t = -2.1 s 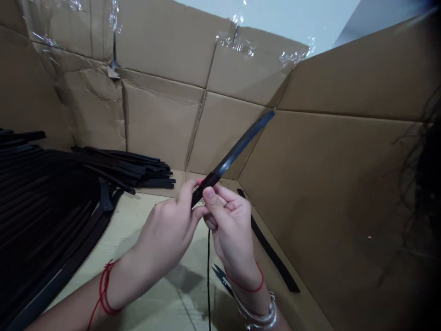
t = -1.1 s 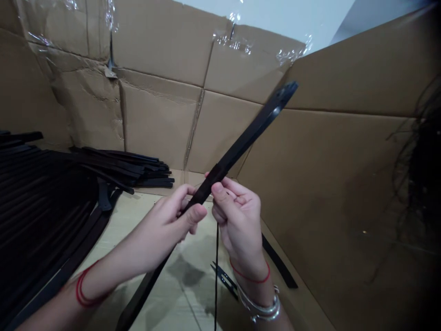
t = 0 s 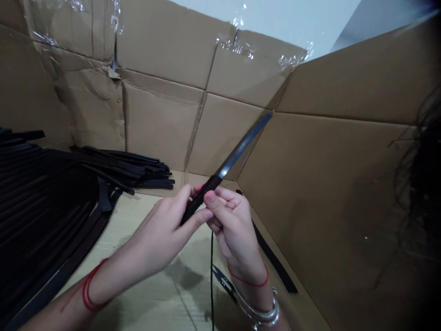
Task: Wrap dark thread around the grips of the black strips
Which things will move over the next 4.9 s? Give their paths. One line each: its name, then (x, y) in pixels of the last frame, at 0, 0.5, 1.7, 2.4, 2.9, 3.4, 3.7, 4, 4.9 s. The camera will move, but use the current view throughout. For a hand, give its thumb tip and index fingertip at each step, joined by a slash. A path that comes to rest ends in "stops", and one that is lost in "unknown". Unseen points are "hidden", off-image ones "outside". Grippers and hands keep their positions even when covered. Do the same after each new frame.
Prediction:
curved black strip: (198, 200) (203, 210) (202, 208) (199, 203) (199, 194) (201, 192) (204, 204) (202, 194) (207, 194)
dark thread: (212, 257) (218, 264) (220, 265) (216, 257) (214, 256) (223, 259) (220, 260) (221, 259) (224, 256)
left hand: (212, 209)/(205, 211) (193, 189)/(206, 234) (193, 186)/(195, 237) (190, 181)/(190, 233) (197, 184)/(192, 218) (200, 188)/(199, 213) (199, 193)/(198, 239) (201, 189)/(204, 218) (206, 194)/(205, 222)
right hand: (207, 189)/(199, 186) (217, 203)/(194, 192) (213, 199)/(213, 205) (208, 193)/(201, 186) (201, 192)/(193, 181) (207, 191)/(201, 204) (211, 200)/(196, 190) (204, 192)/(194, 181) (209, 193)/(198, 190)

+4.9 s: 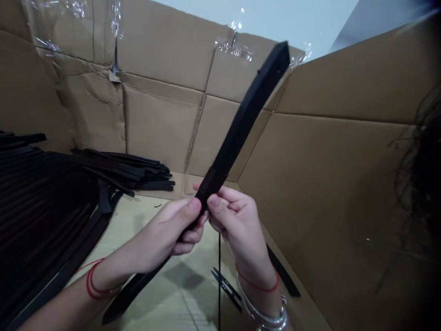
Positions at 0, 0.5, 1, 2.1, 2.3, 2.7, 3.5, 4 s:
curved black strip: (203, 195) (196, 193) (195, 194) (199, 209) (201, 197) (199, 195) (200, 194) (203, 196)
dark thread: (220, 257) (219, 259) (223, 265) (211, 263) (220, 263) stops
left hand: (202, 195)/(202, 223) (193, 185)/(194, 219) (191, 189)/(188, 217) (194, 197)/(192, 246) (213, 205)/(207, 212) (197, 193)/(190, 225) (206, 197)/(194, 222) (198, 189)/(202, 230)
right hand: (205, 194)/(195, 191) (205, 189)/(207, 214) (211, 193)/(199, 199) (214, 204)/(192, 190) (204, 194)/(198, 183) (207, 191)/(206, 190) (203, 193)/(195, 183) (210, 191)/(215, 219)

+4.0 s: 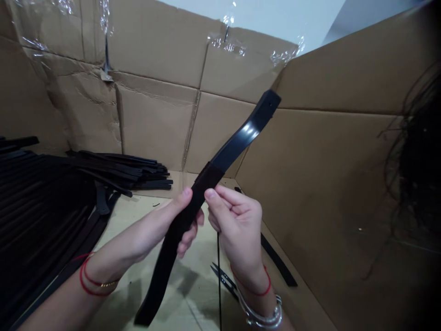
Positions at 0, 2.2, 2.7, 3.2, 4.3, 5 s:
curved black strip: (198, 193) (135, 189) (129, 185) (129, 186) (162, 202) (181, 174)
dark thread: (218, 257) (173, 285) (211, 289) outside (180, 253) (183, 241)
left hand: (194, 187)/(199, 226) (146, 168)/(152, 196) (140, 168)/(147, 195) (144, 167)/(147, 215) (141, 171)/(154, 240) (180, 171)/(183, 195)

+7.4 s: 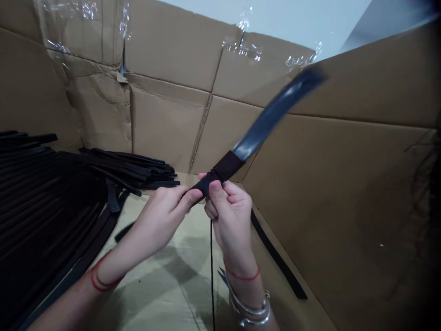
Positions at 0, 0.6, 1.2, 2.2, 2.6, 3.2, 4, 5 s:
curved black strip: (214, 177) (217, 174) (226, 181) (222, 173) (227, 177) (226, 176) (212, 188) (229, 199)
dark thread: (212, 253) (209, 253) (215, 260) (210, 258) (214, 258) (216, 264) (217, 255) (218, 268)
left hand: (202, 187)/(187, 214) (197, 179)/(195, 217) (210, 196)/(202, 225) (208, 195)/(194, 214) (200, 184)/(196, 217) (203, 191)/(203, 230) (200, 188)/(199, 223) (200, 200)/(189, 255)
right hand: (213, 180)/(201, 178) (211, 180)/(200, 177) (217, 184)/(202, 182) (212, 185)/(202, 194) (209, 184)/(203, 199) (209, 192)/(209, 214) (199, 190)/(199, 206) (229, 205)/(200, 194)

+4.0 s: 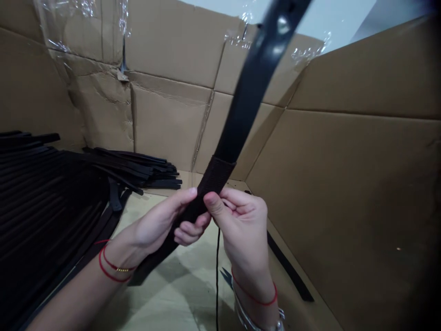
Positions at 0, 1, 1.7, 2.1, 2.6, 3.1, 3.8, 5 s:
curved black strip: (212, 187) (230, 198) (229, 181) (230, 174) (233, 173) (240, 175) (229, 171) (250, 173)
dark thread: (217, 257) (217, 272) (214, 261) (219, 260) (218, 258) (224, 262) (215, 263) (224, 271)
left hand: (199, 187)/(199, 223) (199, 200)/(188, 257) (208, 194)/(199, 223) (210, 199)/(189, 212) (201, 187)/(189, 212) (213, 208)/(202, 227) (202, 188)/(188, 214) (202, 190)/(195, 232)
right hand: (198, 189)/(198, 206) (229, 205)/(199, 193) (215, 185)/(207, 185) (220, 180)/(211, 181) (222, 178)/(224, 203) (220, 185)/(212, 191) (217, 181)/(207, 188) (216, 198)/(203, 193)

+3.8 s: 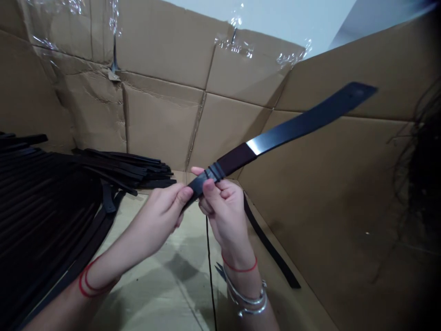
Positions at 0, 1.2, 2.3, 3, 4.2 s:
curved black strip: (221, 168) (239, 169) (211, 178) (208, 186) (228, 173)
dark thread: (209, 253) (217, 258) (222, 267) (211, 256) (221, 256)
left hand: (196, 185)/(184, 211) (196, 187)/(190, 227) (195, 188)/(201, 219) (188, 182)/(180, 239) (210, 205)/(199, 227)
right hand: (210, 177)/(201, 185) (208, 193)/(197, 190) (190, 194)/(194, 202) (206, 208)/(192, 191) (206, 182)/(198, 188)

